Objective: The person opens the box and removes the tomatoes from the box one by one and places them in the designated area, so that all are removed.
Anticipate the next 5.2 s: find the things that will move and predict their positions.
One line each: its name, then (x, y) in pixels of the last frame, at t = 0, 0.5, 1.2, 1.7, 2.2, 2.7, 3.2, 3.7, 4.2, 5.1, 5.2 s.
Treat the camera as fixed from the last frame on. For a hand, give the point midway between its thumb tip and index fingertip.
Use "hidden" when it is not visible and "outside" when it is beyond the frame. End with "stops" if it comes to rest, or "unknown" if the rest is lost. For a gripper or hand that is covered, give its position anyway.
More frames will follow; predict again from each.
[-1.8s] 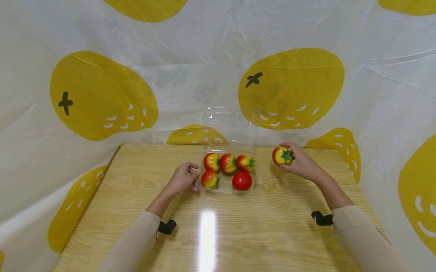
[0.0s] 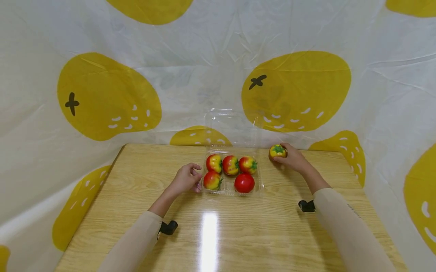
right hand: (283, 151) (283, 151) (283, 152) (281, 152) (282, 152) (283, 152) (289, 151) (285, 156) (272, 166) (252, 180) (250, 183)

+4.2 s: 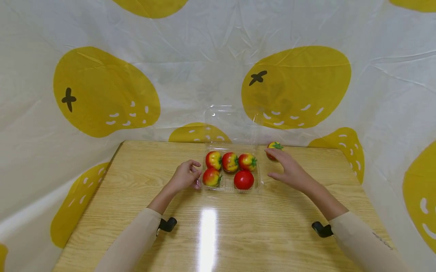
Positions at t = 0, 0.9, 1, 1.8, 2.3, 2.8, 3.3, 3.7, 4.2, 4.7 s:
red and yellow tomato: (244, 180) (244, 180) (244, 180) (243, 181) (242, 181) (242, 181) (242, 180) (242, 177) (246, 172) (251, 170)
right hand: (272, 163) (252, 178) (249, 180) (243, 186) (242, 187) (242, 185) (243, 184) (244, 180) (246, 176) (254, 173)

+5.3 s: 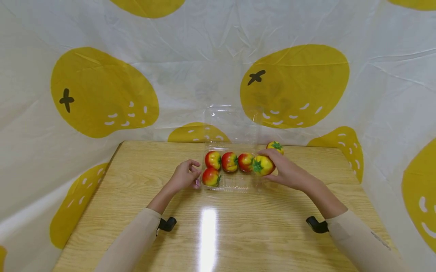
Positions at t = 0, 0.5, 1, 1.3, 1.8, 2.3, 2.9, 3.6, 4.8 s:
red and yellow tomato: (263, 165) (280, 162) (293, 158) (296, 155) (300, 152) (300, 151) (298, 152) stops
right hand: (266, 166) (283, 164) (296, 159) (301, 156) (305, 151) stops

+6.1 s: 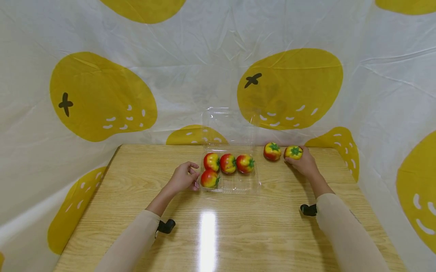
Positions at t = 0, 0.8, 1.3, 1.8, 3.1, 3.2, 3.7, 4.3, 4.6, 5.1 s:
right hand: (299, 152) (300, 152) (302, 151) (304, 149) (259, 162) (257, 163) (248, 164) stops

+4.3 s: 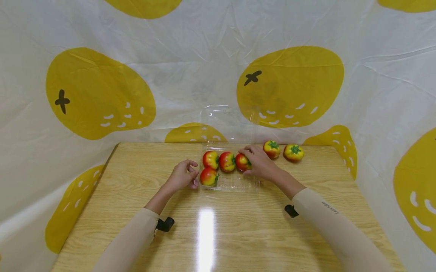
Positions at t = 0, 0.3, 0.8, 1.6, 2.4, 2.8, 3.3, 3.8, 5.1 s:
red and yellow tomato: (243, 162) (243, 162) (244, 161) (245, 160) (255, 159) (267, 160) (282, 159) (299, 156) (318, 149)
right hand: (245, 163) (245, 163) (245, 163) (247, 161) (256, 159) (268, 161) (285, 159) (302, 156) (321, 148)

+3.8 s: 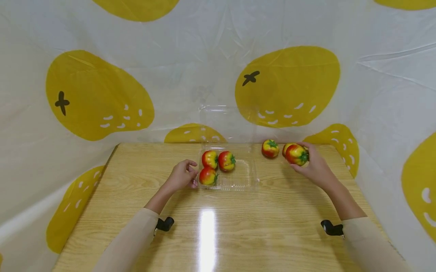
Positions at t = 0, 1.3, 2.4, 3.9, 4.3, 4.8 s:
red and yellow tomato: (297, 155) (316, 148) (316, 150) stops
right hand: (300, 155) (319, 147) (323, 149) stops

